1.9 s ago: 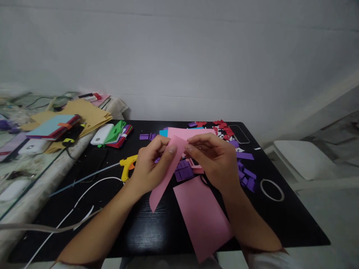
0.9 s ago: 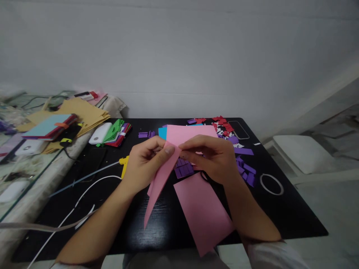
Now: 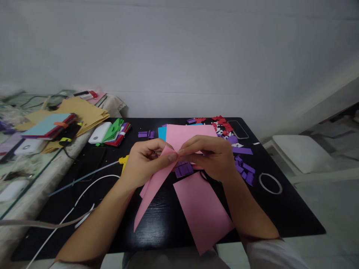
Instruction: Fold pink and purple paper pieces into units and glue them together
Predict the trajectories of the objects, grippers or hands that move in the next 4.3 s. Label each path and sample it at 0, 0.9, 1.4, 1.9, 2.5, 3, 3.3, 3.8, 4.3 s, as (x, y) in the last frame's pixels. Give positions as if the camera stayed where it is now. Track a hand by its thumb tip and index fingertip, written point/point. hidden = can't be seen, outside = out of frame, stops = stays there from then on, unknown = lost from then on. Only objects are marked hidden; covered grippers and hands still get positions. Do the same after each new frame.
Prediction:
pink paper strip: (155, 182) (157, 183) (156, 182) (162, 179) (166, 176) (167, 167) (167, 167) (165, 178) (162, 171)
left hand: (178, 155)/(174, 159) (178, 153)/(175, 156) (177, 150)/(173, 155) (174, 146)/(177, 151) (169, 144)/(171, 150) (175, 144)/(176, 150) (175, 144)/(174, 149) (182, 152)/(184, 155) (178, 152)/(178, 156)
right hand: (178, 159)/(179, 155) (179, 156)/(179, 154) (179, 156)/(180, 148) (179, 149)/(182, 151) (179, 151)/(182, 153) (187, 140)/(189, 143) (187, 141)/(189, 143) (178, 145)/(180, 148) (179, 147)/(182, 147)

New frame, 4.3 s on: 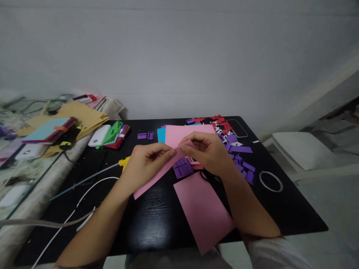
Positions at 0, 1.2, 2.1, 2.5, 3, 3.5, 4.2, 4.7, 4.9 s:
pink paper strip: (161, 172) (175, 142) (177, 167) (178, 171) (183, 175) (188, 179) (189, 182) (189, 181) (187, 174)
left hand: (176, 152)/(177, 156) (162, 151)/(157, 150) (178, 158)/(173, 153) (174, 149)/(171, 151) (172, 152)/(172, 148) (170, 156)/(174, 151) (169, 157)/(173, 152) (169, 157)/(172, 153) (168, 152)/(168, 145)
right hand: (177, 148)/(180, 148) (196, 130)/(198, 133) (173, 149)/(175, 141) (173, 147)/(178, 141) (172, 148)/(176, 148) (170, 152)/(173, 154) (168, 154)/(173, 155) (168, 153)/(173, 155) (169, 149)/(172, 152)

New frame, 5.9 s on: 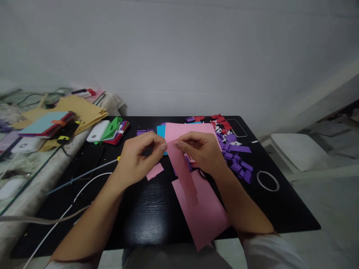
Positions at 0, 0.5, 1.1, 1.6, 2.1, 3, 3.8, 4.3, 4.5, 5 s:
pink paper strip: (182, 172) (178, 165) (180, 169) (178, 169) (168, 194) (161, 229) (163, 238) stops
left hand: (166, 146)/(164, 150) (163, 144)/(162, 149) (168, 146)/(168, 144) (157, 151)/(156, 156) (141, 194)/(141, 193) (143, 230)/(149, 229) (149, 254)/(161, 245) (153, 252)/(160, 245) stops
right hand: (172, 144)/(174, 145) (173, 145)/(175, 142) (169, 149)/(168, 151) (172, 163)/(173, 165) (178, 192)/(177, 195) (170, 235)/(164, 231) (172, 246)/(164, 248) (170, 245)/(165, 248) (171, 245)/(163, 246) (173, 244)/(167, 243)

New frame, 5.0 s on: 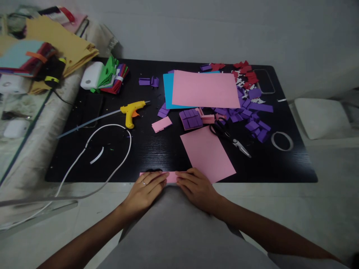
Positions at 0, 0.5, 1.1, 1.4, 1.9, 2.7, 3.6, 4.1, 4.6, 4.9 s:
pink paper strip: (171, 177) (172, 177) (171, 177) (172, 177) (168, 177) (158, 175) (165, 175) (164, 175) (171, 175) (167, 177)
left hand: (162, 186)/(167, 183) (162, 185)/(167, 184) (162, 184)/(167, 182) (163, 185)/(169, 181) (158, 183)/(162, 181) (142, 181)/(145, 179) (142, 180)/(146, 178) (140, 178)/(141, 173) (158, 181)/(164, 173) (152, 179)/(162, 174)
right hand: (179, 182)/(174, 181) (191, 180)/(189, 179) (181, 183)/(177, 183) (181, 183)/(175, 183) (178, 183)/(172, 184) (156, 188)/(157, 188) (191, 186)/(185, 175) (192, 181)/(186, 177) (193, 180)/(192, 179) (204, 153)/(200, 152)

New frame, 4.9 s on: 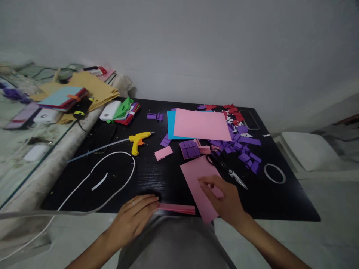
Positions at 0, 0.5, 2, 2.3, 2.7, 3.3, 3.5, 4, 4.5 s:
pink paper strip: (167, 208) (193, 99) (194, 115) (193, 119) (199, 120) (195, 119) (198, 112) (194, 106) (189, 117)
left hand: (152, 210)/(162, 204) (188, 115)/(184, 116) (196, 125)/(188, 115) (199, 126)/(188, 116) (186, 122)/(196, 104) (193, 135)/(196, 130) (194, 127)/(194, 130) (191, 114)/(190, 120) (188, 120)/(188, 112)
right hand: (202, 183)/(199, 182) (188, 110)/(196, 102) (187, 118)/(194, 114) (191, 115)/(193, 109) (199, 111)/(198, 106) (196, 114)/(196, 105) (200, 110)/(199, 103) (210, 106)/(211, 84) (193, 115)/(194, 114)

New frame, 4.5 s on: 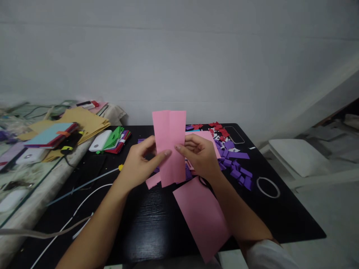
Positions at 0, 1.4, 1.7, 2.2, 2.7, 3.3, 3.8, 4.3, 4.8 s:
pink paper strip: (171, 147) (171, 156) (172, 158) (173, 154) (167, 147) (164, 150) stops
left hand: (170, 150)/(170, 142) (162, 146)/(164, 142) (158, 142)/(164, 143) (168, 151)/(164, 140) (161, 141)/(155, 138) (160, 141)/(155, 140) stops
right hand: (173, 146)/(175, 144) (179, 144)/(172, 139) (186, 135)/(176, 132) (172, 154)/(173, 142) (179, 144)/(182, 140) (175, 146)/(180, 141) stops

